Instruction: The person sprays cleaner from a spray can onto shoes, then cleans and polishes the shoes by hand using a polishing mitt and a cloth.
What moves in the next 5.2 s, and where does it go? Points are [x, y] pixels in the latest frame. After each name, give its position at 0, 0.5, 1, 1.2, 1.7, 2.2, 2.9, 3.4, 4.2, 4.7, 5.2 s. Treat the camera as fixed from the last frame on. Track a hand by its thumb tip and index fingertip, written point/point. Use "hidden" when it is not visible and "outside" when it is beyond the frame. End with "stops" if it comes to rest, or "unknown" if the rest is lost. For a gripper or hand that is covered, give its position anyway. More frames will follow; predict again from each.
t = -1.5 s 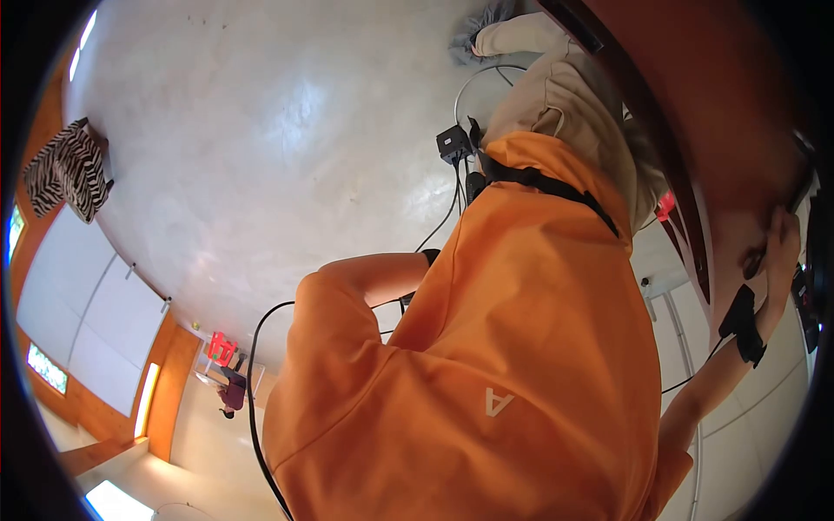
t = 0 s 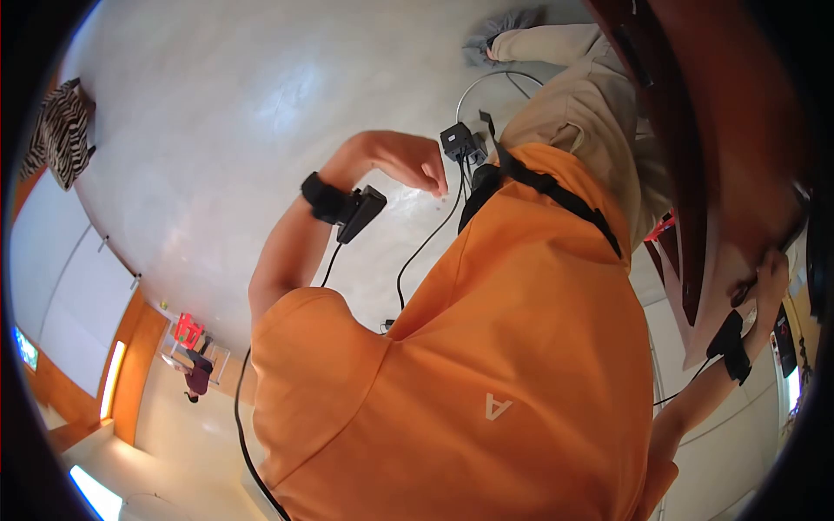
cream polishing mitt: hidden [791, 255] [791, 255] [791, 255] [791, 255] [791, 255] [791, 255] [811, 262] hidden hidden hidden
left hand: [434, 191]/[444, 196] [771, 311]/[783, 323] unknown
right hand: [769, 253]/[771, 249] [785, 259]/[777, 264] [804, 274]/[795, 271] [811, 268]/[808, 257] unknown

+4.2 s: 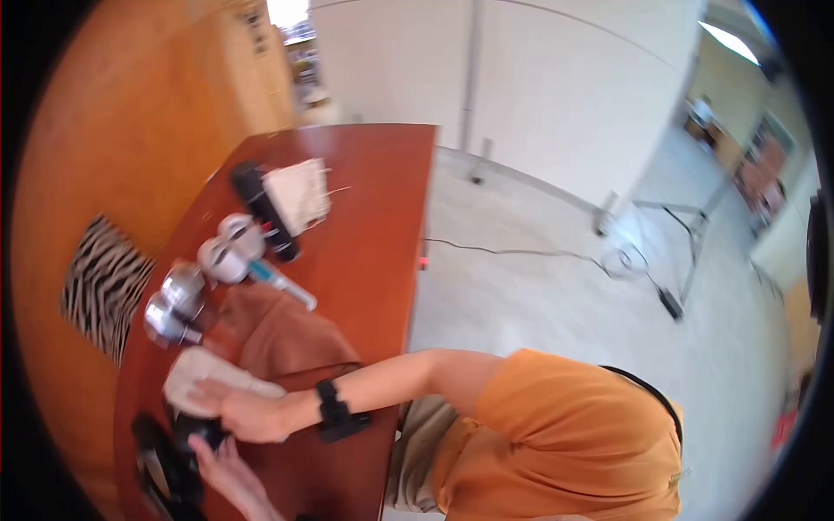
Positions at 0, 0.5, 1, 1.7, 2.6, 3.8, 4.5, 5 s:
cream polishing mitt: [215, 384] [193, 397] [197, 376] [188, 344] [255, 423] [223, 400] [234, 342] [237, 361]
black pointed high-heel pump: [198, 431] [196, 448] [194, 467] [242, 443] [294, 459] [205, 440] [220, 418] [209, 399]
left hand: [188, 440]/[195, 421] [160, 476]/[178, 441] [191, 508]/[187, 464] [300, 502]/[237, 480] [308, 472]/[214, 462] [190, 463]/[201, 441] [241, 444]/[208, 440] [226, 467]/[186, 483]
right hand: [233, 429]/[187, 404] [205, 435]/[164, 401] [243, 398]/[186, 386] [215, 350]/[182, 350] [287, 423]/[262, 450] [271, 422]/[222, 434] [246, 352]/[218, 343] [234, 356]/[203, 347]

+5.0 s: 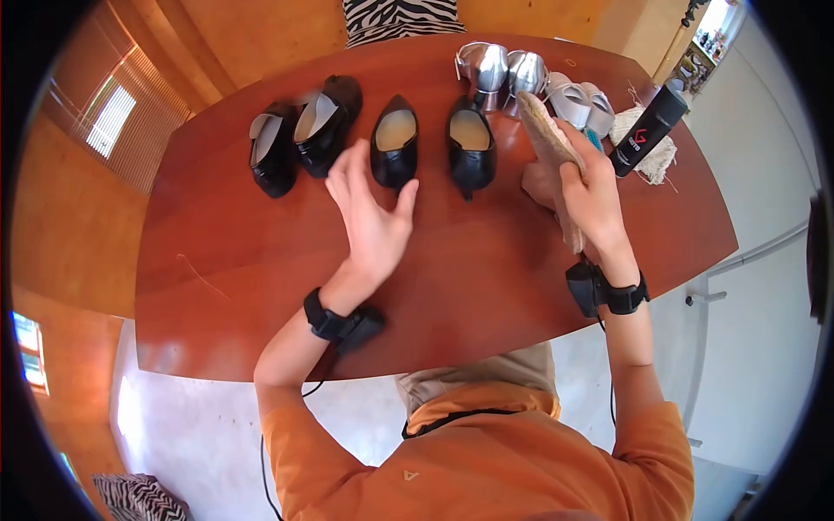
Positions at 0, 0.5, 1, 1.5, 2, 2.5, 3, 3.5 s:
cream polishing mitt: [553, 163] [399, 195] [386, 182] [440, 100] [433, 97] [425, 95] [366, 152] [382, 215]
black pointed high-heel pump: [394, 143] [407, 121] [306, 198] [323, 186] [369, 199] [379, 196] [377, 223] hidden
left hand: [415, 184]/[368, 142] [358, 188]/[362, 169] [286, 211]/[324, 189] [259, 252]/[284, 228] [358, 285]/[326, 212] [365, 287]/[357, 217] [369, 276]/[357, 213] [368, 256]/[291, 181]
right hand: [570, 162]/[557, 123] [420, 250]/[382, 205] [395, 244]/[356, 203] [422, 160]/[423, 93] [428, 144]/[419, 88] [437, 136]/[414, 86] [401, 179]/[361, 159] [390, 274]/[351, 252]

